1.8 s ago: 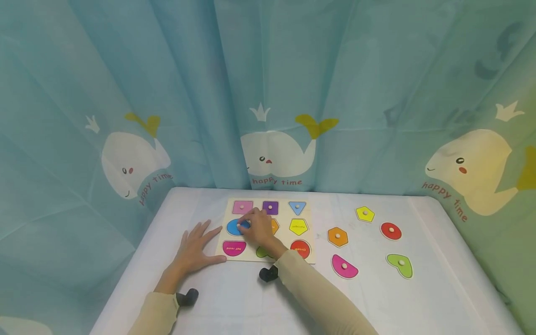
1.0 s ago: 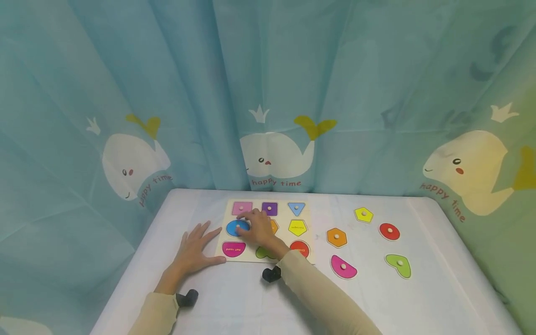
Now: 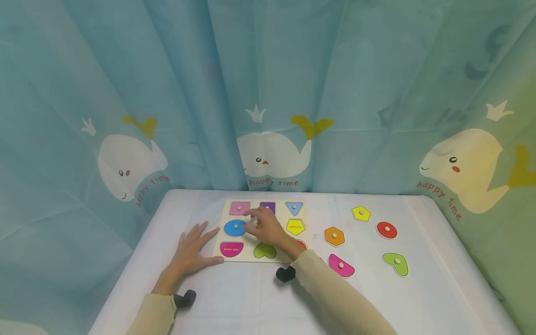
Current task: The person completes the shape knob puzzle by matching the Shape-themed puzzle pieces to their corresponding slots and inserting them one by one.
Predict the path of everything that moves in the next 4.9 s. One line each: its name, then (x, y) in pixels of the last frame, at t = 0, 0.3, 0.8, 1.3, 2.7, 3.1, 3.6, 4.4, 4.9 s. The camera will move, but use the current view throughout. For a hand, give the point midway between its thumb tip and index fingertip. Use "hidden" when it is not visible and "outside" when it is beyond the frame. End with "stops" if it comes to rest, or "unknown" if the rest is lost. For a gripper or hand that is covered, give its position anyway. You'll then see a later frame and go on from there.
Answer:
orange hexagon puzzle piece: (334, 236) (334, 236) (334, 236) (334, 236) (334, 236) (334, 234) (334, 234) (334, 236) (326, 229)
right hand: (243, 222) (250, 220) (263, 219) (285, 214) (335, 236) (335, 236) (335, 236) (334, 236) (326, 230)

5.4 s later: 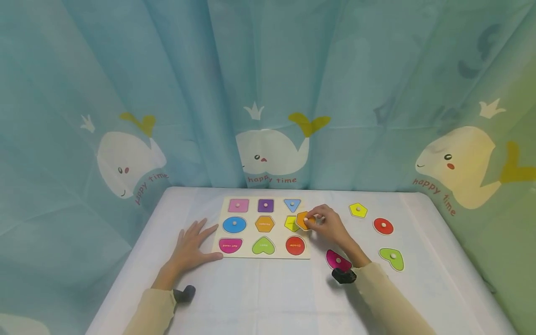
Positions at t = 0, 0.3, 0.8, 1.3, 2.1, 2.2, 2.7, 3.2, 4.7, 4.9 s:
orange hexagon puzzle piece: (306, 221) (292, 220) (276, 220) (267, 223) stops
right hand: (306, 222) (292, 220) (276, 220) (268, 223) (264, 225) (264, 224) (264, 225) (266, 224) (334, 205) (340, 205)

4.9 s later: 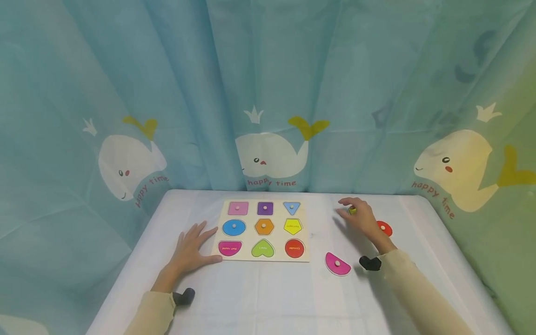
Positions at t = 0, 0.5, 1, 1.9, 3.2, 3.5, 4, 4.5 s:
yellow pentagon puzzle piece: (355, 212) (355, 212) (357, 213) (357, 213) (343, 208) (333, 207) (319, 210) (304, 217)
right hand: (339, 207) (353, 206) (358, 213) (360, 213) (346, 208) (336, 207) (320, 210) (305, 217)

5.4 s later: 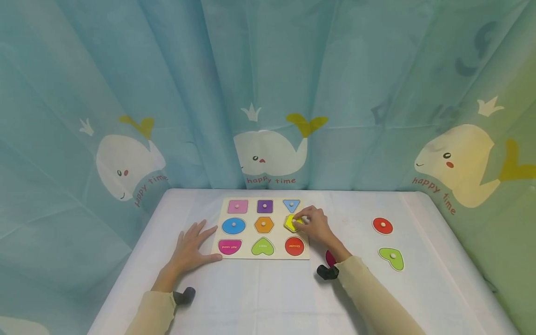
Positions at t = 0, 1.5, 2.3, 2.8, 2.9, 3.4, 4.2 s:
right hand: (294, 223) (292, 223) (304, 220) (320, 231) (324, 236) (337, 256) (338, 261)

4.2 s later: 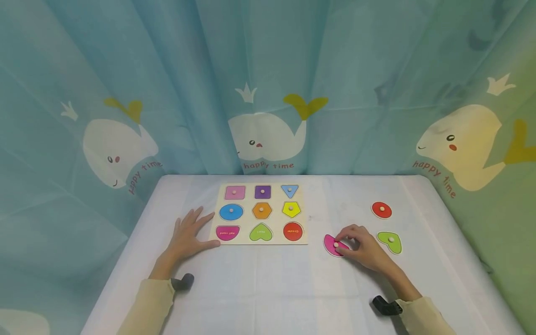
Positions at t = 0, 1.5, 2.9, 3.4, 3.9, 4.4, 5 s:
magenta semicircle puzzle piece: (335, 247) (331, 238) (264, 213) (241, 220) (227, 231) stops
right hand: (336, 247) (331, 238) (264, 213) (240, 219) (226, 229) stops

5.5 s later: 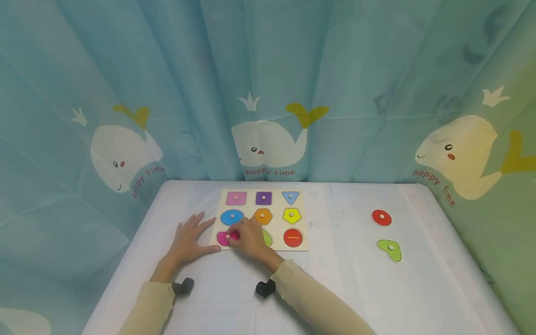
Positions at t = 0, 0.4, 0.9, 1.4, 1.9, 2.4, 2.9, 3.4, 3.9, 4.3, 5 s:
right hand: (226, 238) (229, 234) (257, 224) (300, 218) (352, 223) (380, 231) (385, 243) (388, 248) stops

